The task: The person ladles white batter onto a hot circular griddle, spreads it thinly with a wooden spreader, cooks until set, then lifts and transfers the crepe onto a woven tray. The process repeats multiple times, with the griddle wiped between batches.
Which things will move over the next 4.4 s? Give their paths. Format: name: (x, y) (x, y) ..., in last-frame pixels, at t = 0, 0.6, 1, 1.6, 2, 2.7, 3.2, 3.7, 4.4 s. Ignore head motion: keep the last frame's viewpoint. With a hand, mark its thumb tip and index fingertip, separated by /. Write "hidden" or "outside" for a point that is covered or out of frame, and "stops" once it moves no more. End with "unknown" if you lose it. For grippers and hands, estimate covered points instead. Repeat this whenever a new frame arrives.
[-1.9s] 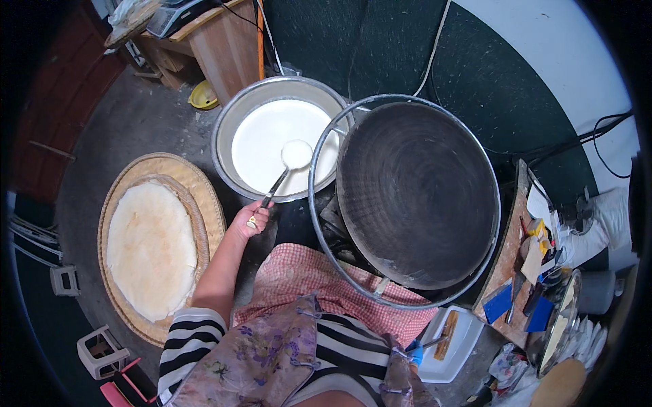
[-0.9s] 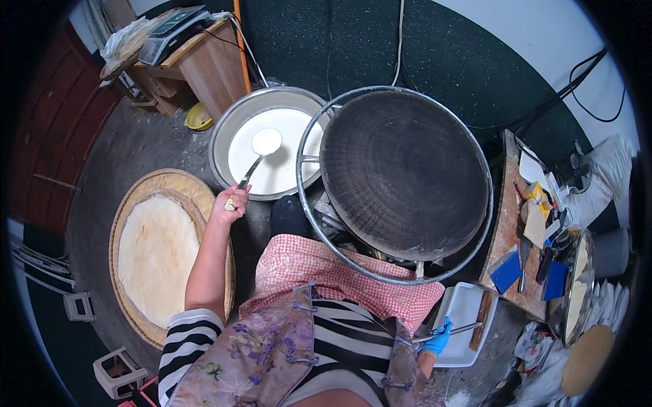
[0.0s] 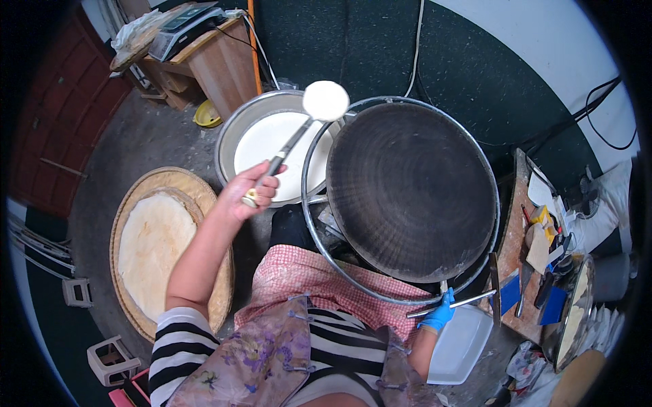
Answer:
metal ladle with cream handle: (298, 134) (356, 162) (337, 149) (262, 184) (263, 186) (262, 193) stops
wooden T-shaped spreader with metal handle: (476, 298) (459, 170) (401, 137) (388, 173) (371, 175) (400, 216) (407, 225) (406, 226) (373, 199)
left hand: (266, 161)/(284, 168) (313, 212)/(314, 196) (312, 196)/(321, 194) (258, 213)/(256, 205) (267, 214)/(260, 203) (326, 236)/(324, 237) (315, 198)/(315, 202) (312, 226)/(306, 218) (312, 203)/(312, 202)
right hand: (447, 293)/(448, 287) (442, 204)/(455, 192) (397, 159)/(404, 136) (395, 207)/(397, 179) (378, 214)/(379, 185) (405, 255)/(406, 223) (412, 265)/(414, 234) (411, 265)/(412, 233) (388, 247)/(387, 216)

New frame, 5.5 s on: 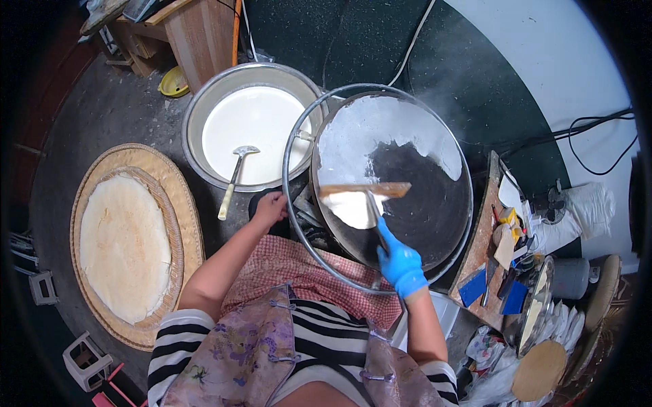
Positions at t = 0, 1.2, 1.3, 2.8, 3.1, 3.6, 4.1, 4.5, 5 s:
wooden T-shaped spreader with metal handle: (373, 205) (369, 194) (362, 193) (371, 178) (355, 158) (388, 157) (410, 178) (415, 189) (399, 173)
left hand: (286, 197)/(288, 203) (304, 236)/(305, 236) (303, 233)/(303, 233) (287, 174)/(289, 181) (292, 214)/(295, 218) (291, 213)/(290, 210) (299, 240)/(300, 242) (293, 225)/(296, 230) (305, 246)/(306, 251)
right hand: (382, 250)/(385, 220) (378, 238)/(382, 209) (375, 240)/(378, 211) (385, 224)/(387, 193) (385, 191)/(378, 166) (421, 182)/(410, 164) (438, 208)/(431, 188) (439, 219)/(436, 198) (406, 212)/(410, 189)

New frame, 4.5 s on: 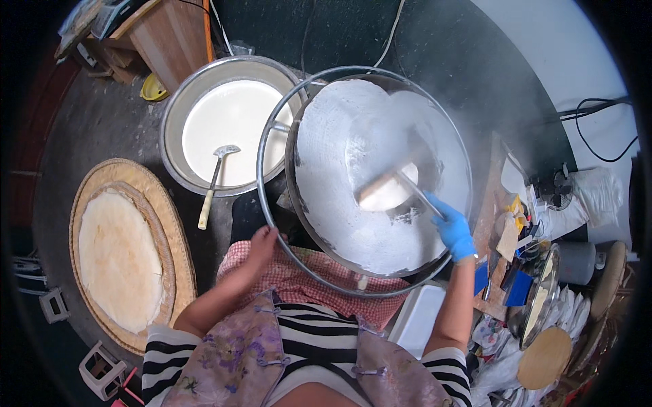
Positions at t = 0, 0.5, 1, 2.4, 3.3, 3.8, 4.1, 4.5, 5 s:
wooden T-shaped spreader with metal handle: (405, 181) (386, 166) (392, 187) (387, 215) (391, 186) (319, 120) (393, 179) (382, 220) (365, 216)
left hand: (276, 227)/(281, 232) (291, 247)/(294, 251) (286, 238)/(287, 238) (290, 236)/(293, 242) (281, 228)/(284, 231) (278, 214)/(282, 218) (301, 252)/(297, 263) (366, 264)/(362, 265) (361, 259)/(360, 257)
right hand: (434, 214)/(429, 191) (396, 208)/(399, 182) (418, 227)/(415, 204) (398, 260)/(401, 239) (418, 212)/(415, 205) (351, 150)/(348, 139) (398, 220)/(400, 207) (376, 266)/(385, 248) (438, 295)/(439, 285)

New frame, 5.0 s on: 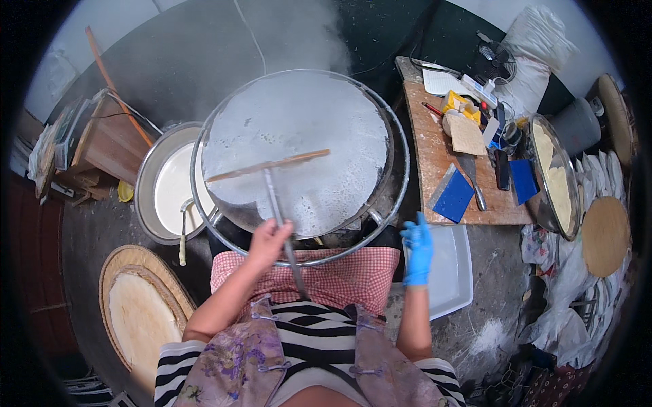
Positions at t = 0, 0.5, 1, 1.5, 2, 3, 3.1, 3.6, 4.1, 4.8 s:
wooden T-shaped spreader with metal handle: (272, 189) (221, 211) (223, 218) (231, 204) (215, 212) (214, 211) (212, 214) (213, 201) (217, 185) (273, 180)
wide blue scraper with metal edge: (451, 194) (453, 200) (384, 222) (325, 201) (312, 164) (332, 139) (325, 137) (311, 165) (314, 204) (328, 181)
left hand: (290, 227)/(292, 227) (249, 249)/(245, 240) (222, 240)/(236, 234) (225, 240)/(235, 241) (215, 248)/(227, 245) (215, 245)/(227, 242) (214, 246)/(225, 243) (216, 237)/(227, 234) (220, 224)/(229, 220) (273, 218)/(275, 230)
right hand: (413, 230)/(413, 220) (455, 217)/(452, 216) (394, 218)/(387, 212) (333, 202)/(328, 188) (335, 168)/(322, 161) (353, 150)/(339, 137) (344, 147)/(333, 135) (325, 174)/(313, 162) (345, 209)/(321, 200) (360, 197)/(336, 178)

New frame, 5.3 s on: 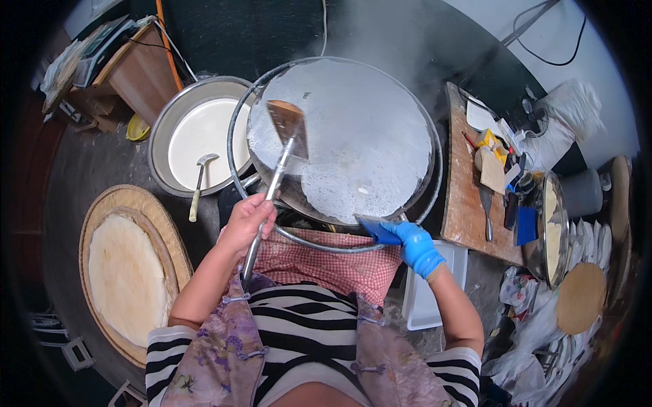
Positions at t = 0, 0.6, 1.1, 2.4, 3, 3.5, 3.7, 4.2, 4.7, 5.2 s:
wooden T-shaped spreader with metal handle: (286, 155) (211, 158) (173, 172) (177, 176) (204, 164) (220, 164) (244, 167) (290, 171) (280, 178) (287, 237)
wide blue scraper with metal edge: (378, 230) (373, 227) (353, 128) (365, 109) (364, 154) (364, 173) (373, 172) (306, 189) (339, 217) (330, 248)
left hand: (273, 201)/(283, 195) (214, 185)/(224, 180) (182, 194)/(188, 188) (188, 205)/(192, 197) (209, 201)/(214, 191) (220, 205)/(227, 195) (233, 211)/(243, 202) (271, 222)/(286, 215) (259, 228)/(272, 224) (262, 276)/(273, 272)
right hand: (398, 237)/(385, 221) (394, 235)/(379, 222) (368, 140)/(360, 127) (374, 120)/(369, 116) (383, 168)/(373, 157) (382, 183)/(375, 173) (380, 188)/(377, 173) (313, 226)/(313, 182) (343, 247)/(347, 212) (342, 272)/(345, 236)

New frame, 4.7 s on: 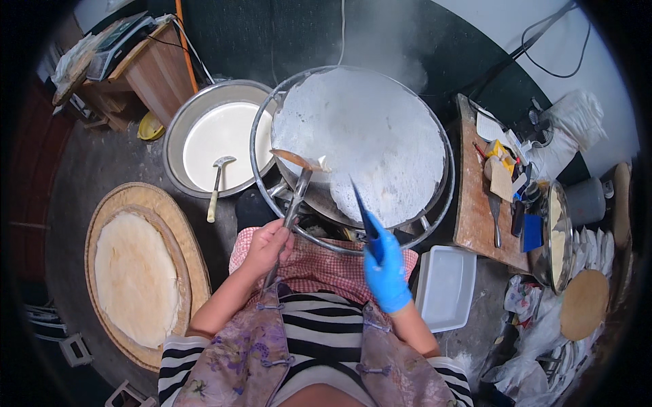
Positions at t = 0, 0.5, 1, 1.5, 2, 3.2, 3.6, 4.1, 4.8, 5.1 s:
wooden T-shaped spreader with metal handle: (303, 182) (307, 240) (292, 208) (393, 179) (430, 245) (442, 239) (459, 255) (452, 292) stops
wide blue scraper with metal edge: (367, 220) (356, 250) (372, 241) (383, 264) (400, 301) (402, 294) (427, 309) (425, 304) (446, 283) (408, 232)
left hand: (286, 229)/(298, 226) (286, 277)/(296, 274) (272, 253)/(286, 252) (390, 231)/(392, 222) (423, 284)/(433, 276) (424, 269)/(426, 266) (442, 286)/(448, 285) (356, 274)/(357, 277) (254, 180)/(259, 182) (266, 193)/(271, 197)
right hand: (369, 248)/(375, 215) (366, 273)/(371, 237) (383, 248)/(385, 230) (401, 266)/(386, 253) (411, 306)/(412, 290) (412, 296)/(408, 285) (438, 311)/(428, 298) (438, 308)/(430, 302) (455, 288)/(446, 283) (414, 245)/(413, 235)

